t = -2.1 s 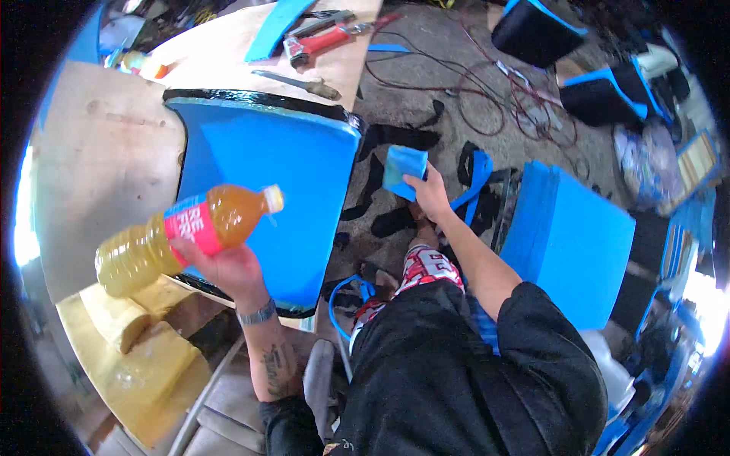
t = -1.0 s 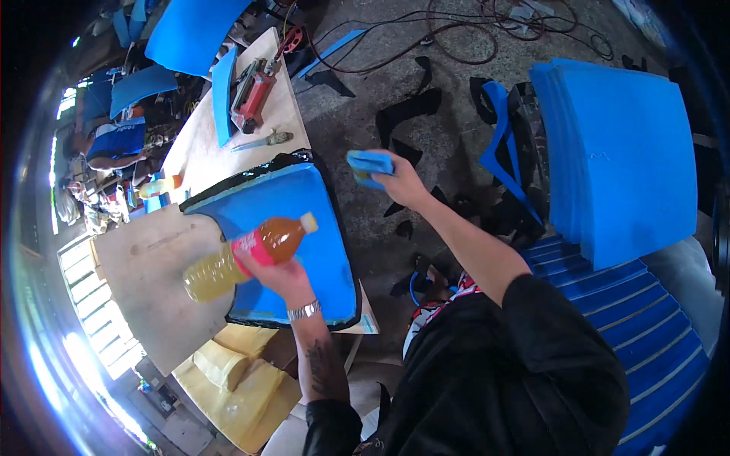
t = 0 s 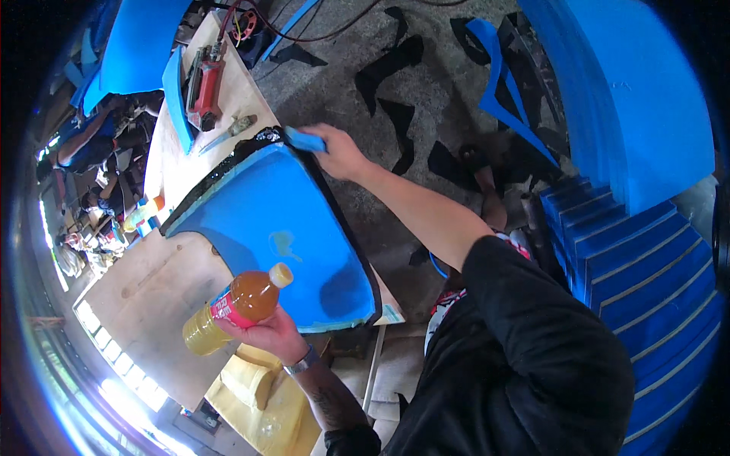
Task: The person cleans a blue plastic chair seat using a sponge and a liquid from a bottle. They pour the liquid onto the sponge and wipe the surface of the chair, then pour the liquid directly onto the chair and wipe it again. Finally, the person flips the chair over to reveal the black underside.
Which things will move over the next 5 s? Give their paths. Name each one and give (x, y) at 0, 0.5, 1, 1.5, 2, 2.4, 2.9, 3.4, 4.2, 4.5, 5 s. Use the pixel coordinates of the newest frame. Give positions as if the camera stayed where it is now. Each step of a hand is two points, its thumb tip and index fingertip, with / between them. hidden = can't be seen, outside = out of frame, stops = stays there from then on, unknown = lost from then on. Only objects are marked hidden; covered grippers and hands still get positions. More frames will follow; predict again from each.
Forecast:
large plastic bottle of yellow liquid with red label: (234, 308) (236, 311) (231, 330) (247, 347) (252, 317) (243, 334) (249, 346) (255, 355) (260, 388) (256, 375) (254, 354)
small folded blue sponge pad: (305, 140) (331, 202) (375, 252) (373, 298) (411, 271) (356, 238) (344, 220) (372, 275) (344, 308) (398, 289) (400, 280)
left hand: (217, 324)/(223, 295) (218, 327)/(222, 298) (222, 347)/(213, 310) (251, 365)/(229, 319) (257, 323)/(239, 293) (226, 353)/(229, 319) (235, 364)/(235, 335) (239, 371)/(240, 341) (249, 399)/(246, 382) (247, 392)/(242, 366) (240, 375)/(236, 343)
right hand: (319, 150)/(303, 133) (347, 209)/(324, 198) (380, 252)/(364, 243) (380, 307)/(365, 282) (420, 279)/(408, 258) (372, 244)/(357, 235) (358, 225)/(342, 218) (383, 276)/(370, 263) (350, 313)/(341, 295) (403, 296)/(392, 275) (407, 285)/(393, 271)

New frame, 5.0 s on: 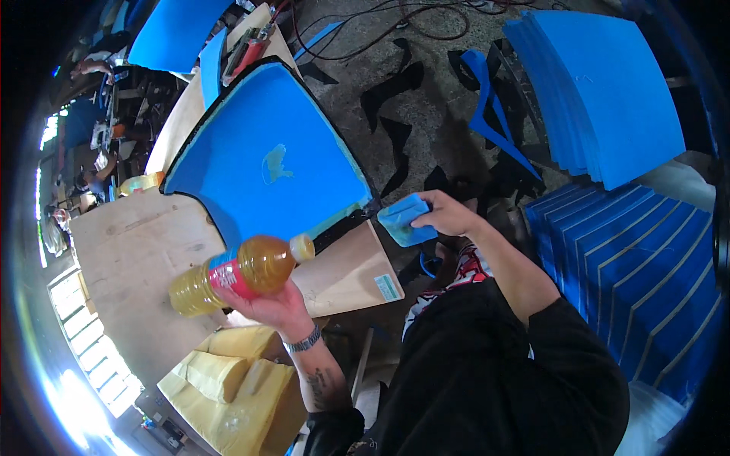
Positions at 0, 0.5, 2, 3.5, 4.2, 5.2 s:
large plastic bottle of yellow liquid with red label: (240, 274) (244, 199) (230, 305) (211, 212) (271, 176) (271, 230)
small folded blue sponge pad: (406, 220) (378, 184) (367, 192) (381, 126) (330, 49) (209, 98)
left hand: (216, 291)/(220, 261) (232, 204)/(232, 180) (221, 309)/(217, 289) (237, 193)/(218, 215) (281, 170)/(269, 195) (262, 196)/(272, 227)
right hand: (413, 224)/(399, 211) (387, 191)/(369, 163) (382, 202)/(364, 182) (376, 132)/(371, 115) (325, 47)/(320, 42) (203, 94)/(205, 96)

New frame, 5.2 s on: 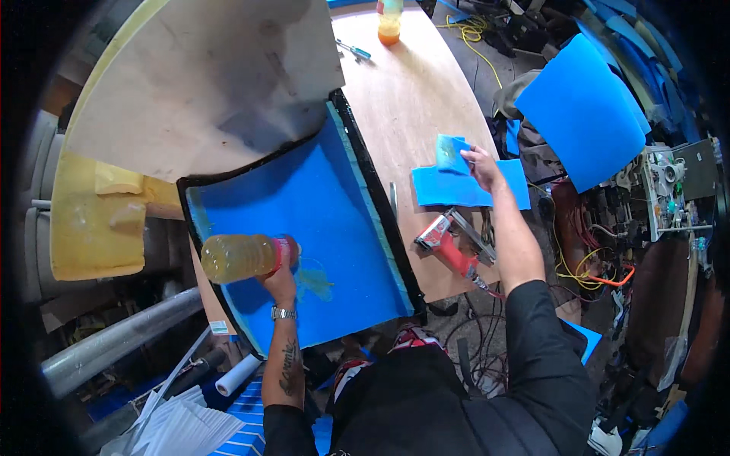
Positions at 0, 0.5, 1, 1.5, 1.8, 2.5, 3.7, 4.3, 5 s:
large plastic bottle of yellow liquid with red label: (251, 256) (252, 254) (291, 227) (298, 256) (334, 231) (339, 354) (296, 119) (335, 158) (264, 200)
small folded blue sponge pad: (453, 155) (469, 178) (434, 187) stops
left hand: (286, 249)/(257, 248) (287, 245)/(260, 246) (302, 269)/(272, 248) (267, 397)/(246, 390) (261, 391)/(243, 383) (268, 385)/(253, 378) (283, 396)/(267, 394) (300, 391)/(287, 390) (292, 399)/(279, 398)
right hand: (461, 153)/(460, 147) (479, 169)/(490, 156) (281, 266)/(278, 232) (280, 280)/(294, 245) (310, 266)/(313, 251) (319, 350)/(317, 337) (283, 149)/(300, 124) (323, 187)/(338, 155) (256, 236)/(260, 201)

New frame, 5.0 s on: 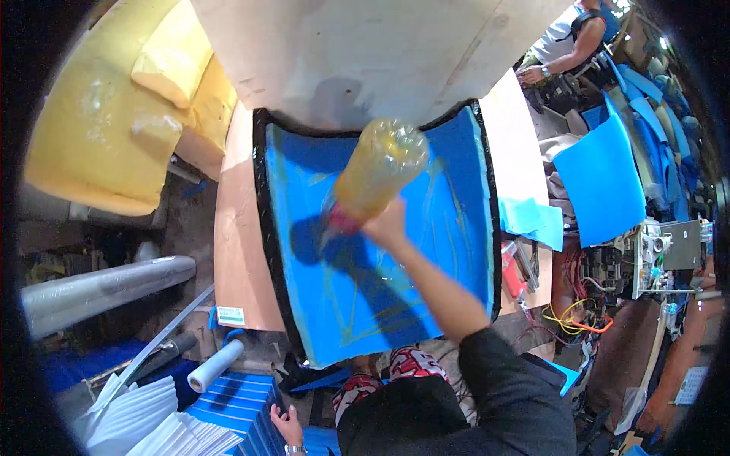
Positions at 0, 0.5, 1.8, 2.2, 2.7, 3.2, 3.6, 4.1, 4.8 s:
large plastic bottle of yellow liquid with red label: (371, 179) (348, 90) (351, 95) (397, 97) (446, 201) (396, 332) (387, 351) (431, 198) (463, 248)
left hand: (291, 411)/(274, 407) (292, 424)/(274, 421) (314, 415)/(298, 412) (330, 408)/(315, 407) (330, 409)/(315, 408) (305, 410)/(290, 406) (298, 402)/(282, 396) (299, 404)/(284, 400) (307, 394)/(296, 390)
right hand: (342, 218)/(363, 179) (320, 102)/(344, 93) (336, 123)/(362, 99) (429, 111)/(431, 83) (429, 228)/(446, 196) (357, 348)/(365, 331) (371, 355)/(377, 325) (446, 222)/(458, 193) (448, 288)/(460, 250)

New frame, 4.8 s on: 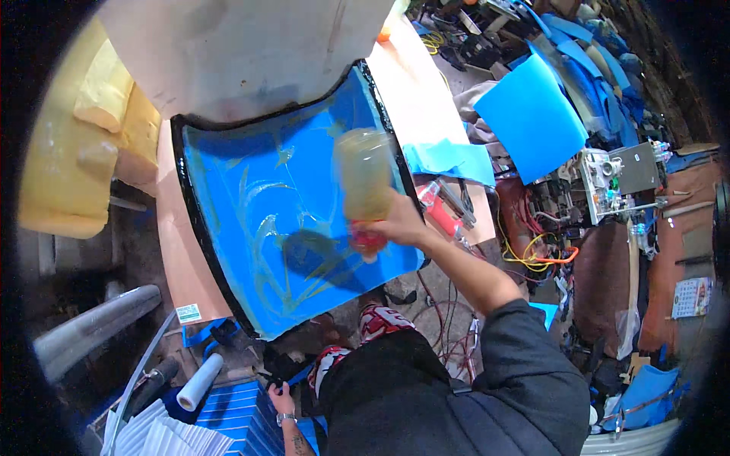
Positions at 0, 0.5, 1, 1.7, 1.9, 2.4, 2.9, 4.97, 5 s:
large plastic bottle of yellow liquid with red label: (366, 188) (459, 83) (339, 231) (373, 242) (349, 266) (352, 249) (437, 90) (423, 107) (423, 107)
curved chair seat, blue inside and black outside: (299, 205) (299, 205) (299, 205) (299, 205) (299, 205) (299, 205) (299, 205) (277, 147) (265, 119)
left hand: (285, 383)/(274, 383) (324, 391)/(314, 393) (348, 379)/(334, 385) (348, 395)/(340, 399) (326, 390)/(318, 392) (321, 388)/(316, 389) (313, 389)/(306, 391) (150, 337)/(115, 252) (113, 281)/(96, 204)
right hand: (361, 227)/(365, 191) (479, 94)/(458, 75) (362, 288)/(335, 246) (386, 275)/(363, 248) (373, 289)/(349, 258) (379, 277)/(367, 241) (454, 89)/(433, 82) (560, 153)/(520, 107) (552, 112)/(510, 71)

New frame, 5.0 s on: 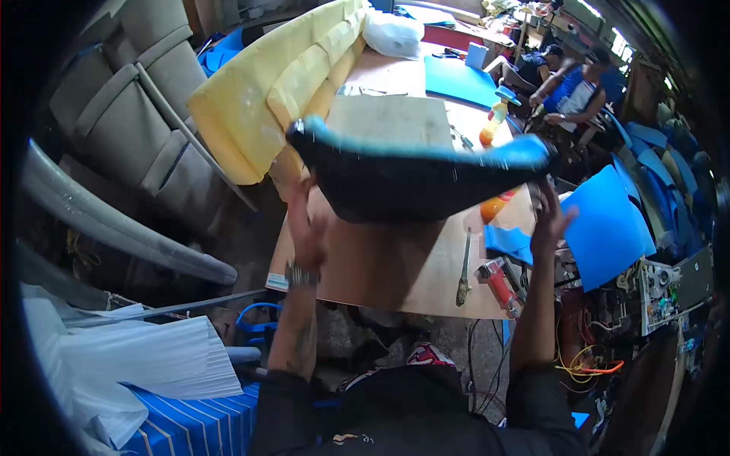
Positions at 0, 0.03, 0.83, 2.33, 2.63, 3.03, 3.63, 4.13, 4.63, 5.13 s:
curved chair seat, blue inside and black outside: (411, 173) (407, 159) (387, 168) (651, 195) (662, 417) hidden hidden hidden hidden (646, 441)
left hand: (313, 214)/(303, 177) (316, 177)/(308, 149) (318, 190)/(304, 183) (544, 49)/(537, 42) (710, 261)/(700, 234) unknown
right hand: (570, 208)/(548, 182) (565, 182)/(544, 158) (470, 185)/(462, 182) (687, 359)/(673, 349) unknown

